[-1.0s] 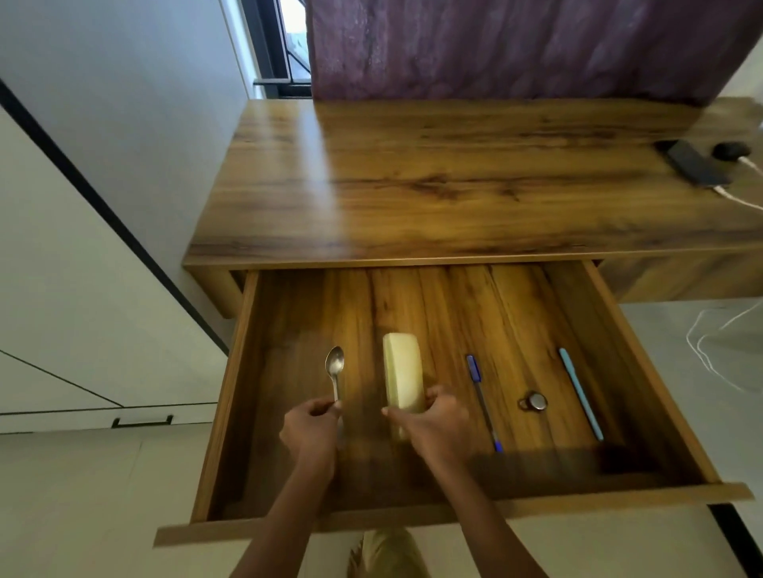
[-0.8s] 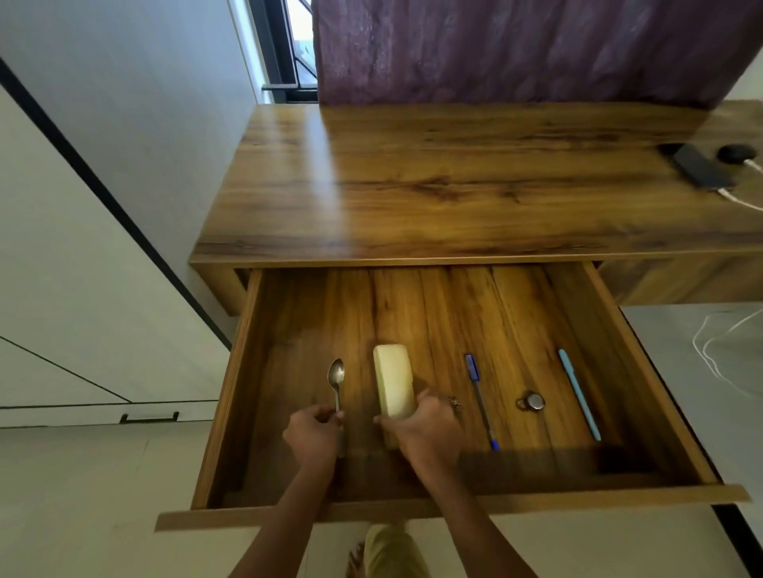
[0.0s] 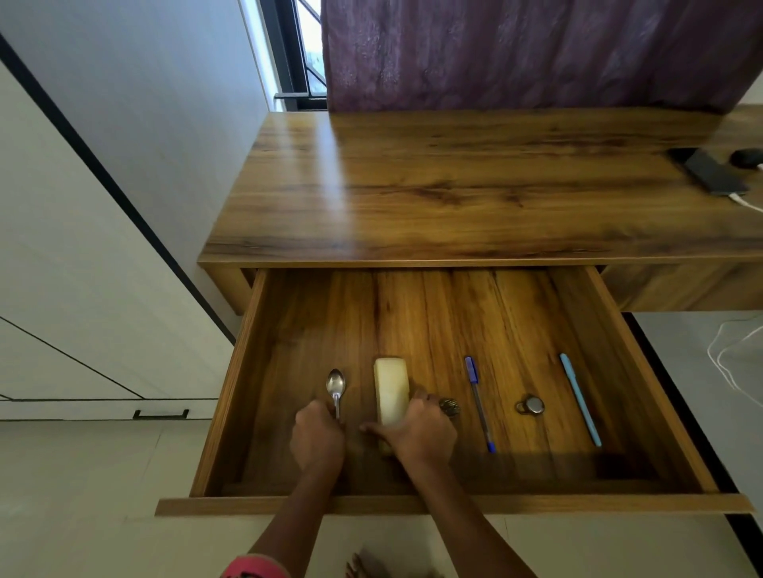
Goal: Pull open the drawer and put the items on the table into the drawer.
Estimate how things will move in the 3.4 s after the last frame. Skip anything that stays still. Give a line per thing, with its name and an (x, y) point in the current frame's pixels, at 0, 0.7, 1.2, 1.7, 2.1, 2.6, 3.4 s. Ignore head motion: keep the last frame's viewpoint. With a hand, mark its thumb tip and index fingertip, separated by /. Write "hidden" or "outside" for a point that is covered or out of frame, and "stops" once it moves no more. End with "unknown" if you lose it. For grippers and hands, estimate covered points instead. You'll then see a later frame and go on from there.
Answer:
metal spoon: (336, 399) (344, 427) (344, 427) (344, 427) (344, 427) hidden hidden
cream rectangular case: (392, 397) (381, 322) (381, 322) (381, 322) (381, 322) (381, 322) hidden
wooden drawer: (453, 505) (441, 499) (436, 490) (431, 428) (423, 372) (418, 318) (417, 306)
left hand: (332, 411)/(334, 414) (438, 518)/(404, 465) (429, 536)/(391, 477) (422, 479)/(393, 404) (412, 420)/(393, 342) (408, 348)/(392, 279) (413, 298)/(388, 260)
right hand: (365, 418)/(416, 386) (473, 511)/(486, 465) (457, 561)/(497, 481) (440, 466)/(483, 400) (431, 394)/(470, 347) (426, 320)/(463, 287) (423, 301)/(455, 259)

